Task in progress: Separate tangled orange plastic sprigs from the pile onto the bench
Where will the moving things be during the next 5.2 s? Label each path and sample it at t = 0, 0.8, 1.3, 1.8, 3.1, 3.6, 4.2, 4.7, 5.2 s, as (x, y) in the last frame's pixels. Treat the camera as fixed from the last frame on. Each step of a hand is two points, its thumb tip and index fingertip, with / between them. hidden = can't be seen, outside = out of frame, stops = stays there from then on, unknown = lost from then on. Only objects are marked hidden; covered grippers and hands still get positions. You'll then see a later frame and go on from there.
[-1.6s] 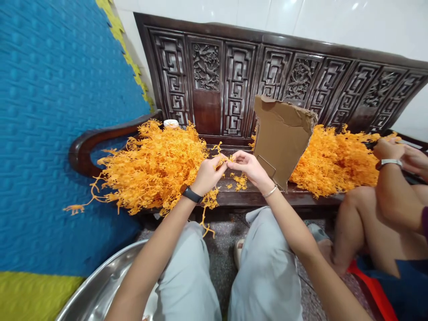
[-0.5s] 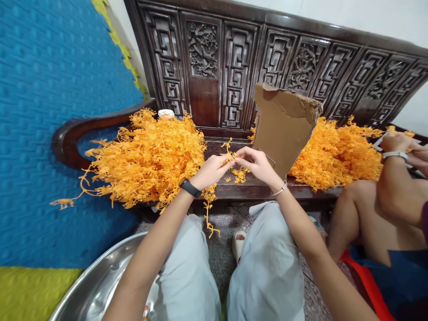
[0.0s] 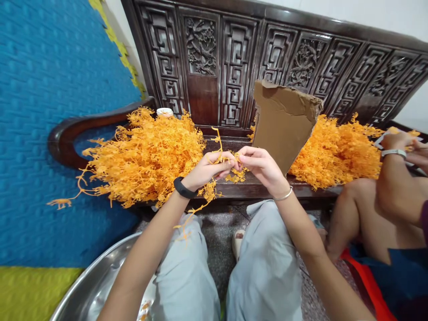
orange plastic sprig with mostly bare stem: (214, 174) (204, 184) (211, 178) (213, 180) (218, 185) (216, 186) (219, 186) (220, 175) (220, 160)
left hand: (236, 163)/(236, 170) (215, 143)/(223, 148) (206, 134)/(217, 137) (205, 132)/(216, 135) (241, 170)/(232, 169) (230, 166)/(229, 166) (235, 165)/(232, 163) (236, 163)/(232, 169) (234, 167)/(233, 173)
right hand: (238, 159)/(239, 163) (238, 155)/(242, 156) (243, 146)/(241, 152) (229, 157)/(231, 156) (234, 160)/(236, 160) (233, 163)/(233, 160) (234, 161)/(234, 164) (238, 160)/(238, 164) (236, 164)/(236, 168)

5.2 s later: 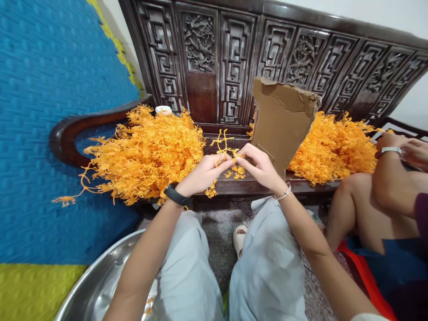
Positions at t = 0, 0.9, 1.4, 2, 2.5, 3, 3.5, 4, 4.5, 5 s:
orange plastic sprig with mostly bare stem: (222, 156) (220, 161) (219, 163) (216, 164) (214, 178) (218, 166) (223, 163) (244, 150) (245, 143) (260, 134)
small orange plastic floret: hidden (240, 143) (250, 137) (247, 143) (244, 156) hidden hidden hidden hidden hidden
left hand: (235, 162)/(235, 168) (237, 152)/(239, 150) (233, 153)/(241, 147) (233, 154)/(233, 156) (217, 142)/(220, 151) (206, 146)/(219, 137) (204, 135)/(218, 131) (228, 143)/(228, 135) (229, 151)/(232, 142) (218, 152)/(222, 152)
right hand: (238, 159)/(237, 163) (242, 147)/(238, 151) (250, 139)/(246, 141) (243, 146)/(245, 146) (244, 152)/(244, 157) (244, 153)/(245, 156) (223, 167)/(225, 163) (245, 143)/(237, 149) (252, 138)/(244, 142) (264, 135)/(255, 136)

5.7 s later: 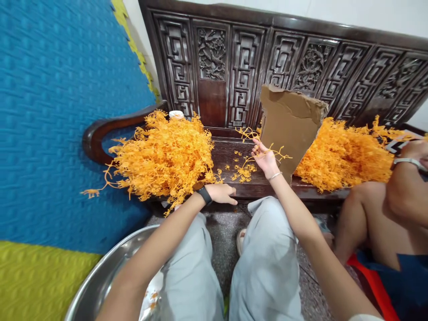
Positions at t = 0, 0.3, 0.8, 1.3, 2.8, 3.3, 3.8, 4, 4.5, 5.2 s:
orange plastic sprig with mostly bare stem: (259, 145) (259, 142) (261, 134) (268, 127) (234, 144) stops
orange plastic sprig with many florets: hidden hidden hidden hidden hidden hidden (199, 131) (196, 121) (198, 71) (161, 31)
right hand: (259, 143)/(257, 138) (259, 141)/(259, 134) (261, 143)/(259, 139) (262, 142)/(262, 138) (233, 141)/(234, 139) (205, 137)/(197, 131) (198, 131)/(198, 131) (195, 115)/(196, 116) (197, 62)/(200, 77) outside/(166, 5)

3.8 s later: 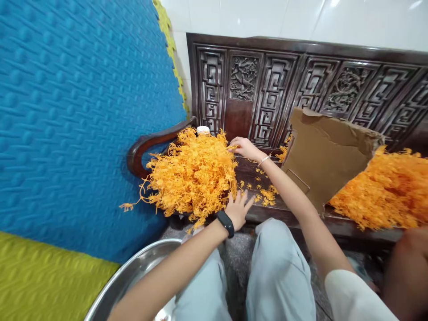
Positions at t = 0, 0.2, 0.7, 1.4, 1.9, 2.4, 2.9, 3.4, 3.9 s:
orange plastic sprig with many florets: (229, 150) (230, 141) (243, 99) (220, 68) (236, 71) (267, 168) (272, 187) (261, 209) (256, 217)
left hand: (244, 220)/(253, 197) (237, 215)/(245, 192) (231, 209)/(237, 188) (227, 186)/(227, 165) (239, 184)/(236, 175) (259, 197)/(245, 210) (284, 196)/(260, 161) (263, 179)/(262, 177) (275, 209)/(272, 210)
right hand: (228, 150)/(228, 149) (230, 136)/(230, 137) (245, 92)/(244, 104) (241, 25)/(229, 47) (263, 14)/(244, 28) (276, 147)/(267, 148) (270, 181)/(263, 169) (293, 182)/(278, 181) (275, 192)/(277, 195)

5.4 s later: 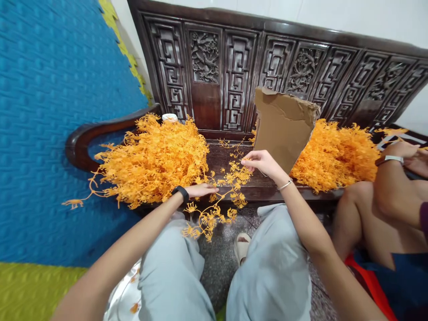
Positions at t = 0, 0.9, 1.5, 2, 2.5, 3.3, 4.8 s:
orange plastic sprig with many florets: (222, 196) (232, 192) (230, 191) (232, 193) (228, 195) (218, 204) (220, 193)
left hand: (220, 190)/(218, 190) (206, 189)/(210, 185) (210, 196)/(207, 196) (223, 191)/(220, 179) (234, 176)/(233, 177) (233, 172)/(234, 172) (227, 173)/(226, 166)
right hand: (241, 162)/(243, 164) (237, 169)/(239, 170) (232, 169)/(235, 170) (232, 172)/(232, 173) (231, 170)/(232, 170) (235, 168)/(235, 169) (244, 162)/(246, 163)

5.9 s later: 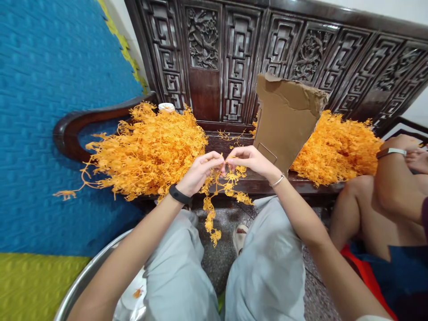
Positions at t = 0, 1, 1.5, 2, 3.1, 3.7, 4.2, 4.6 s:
orange plastic sprig with many florets: (219, 189) (222, 193) (221, 195) (211, 184) (224, 178) (218, 195) (224, 187) (233, 187)
small orange plastic floret: hidden (225, 159) (237, 141) (242, 134) hidden hidden hidden hidden
left hand: (224, 161)/(223, 165) (213, 150)/(212, 167) (207, 144)/(205, 169) (192, 138)/(200, 151) (220, 158)/(229, 151) (227, 163)/(225, 165) (224, 158)/(222, 161) (230, 166)/(232, 155)
right hand: (228, 162)/(228, 166) (224, 157)/(229, 161) (233, 140)/(241, 152) (244, 134)/(238, 134) (241, 153)/(242, 154) (217, 185)/(229, 177) (231, 159)/(231, 162) (240, 149)/(241, 151)

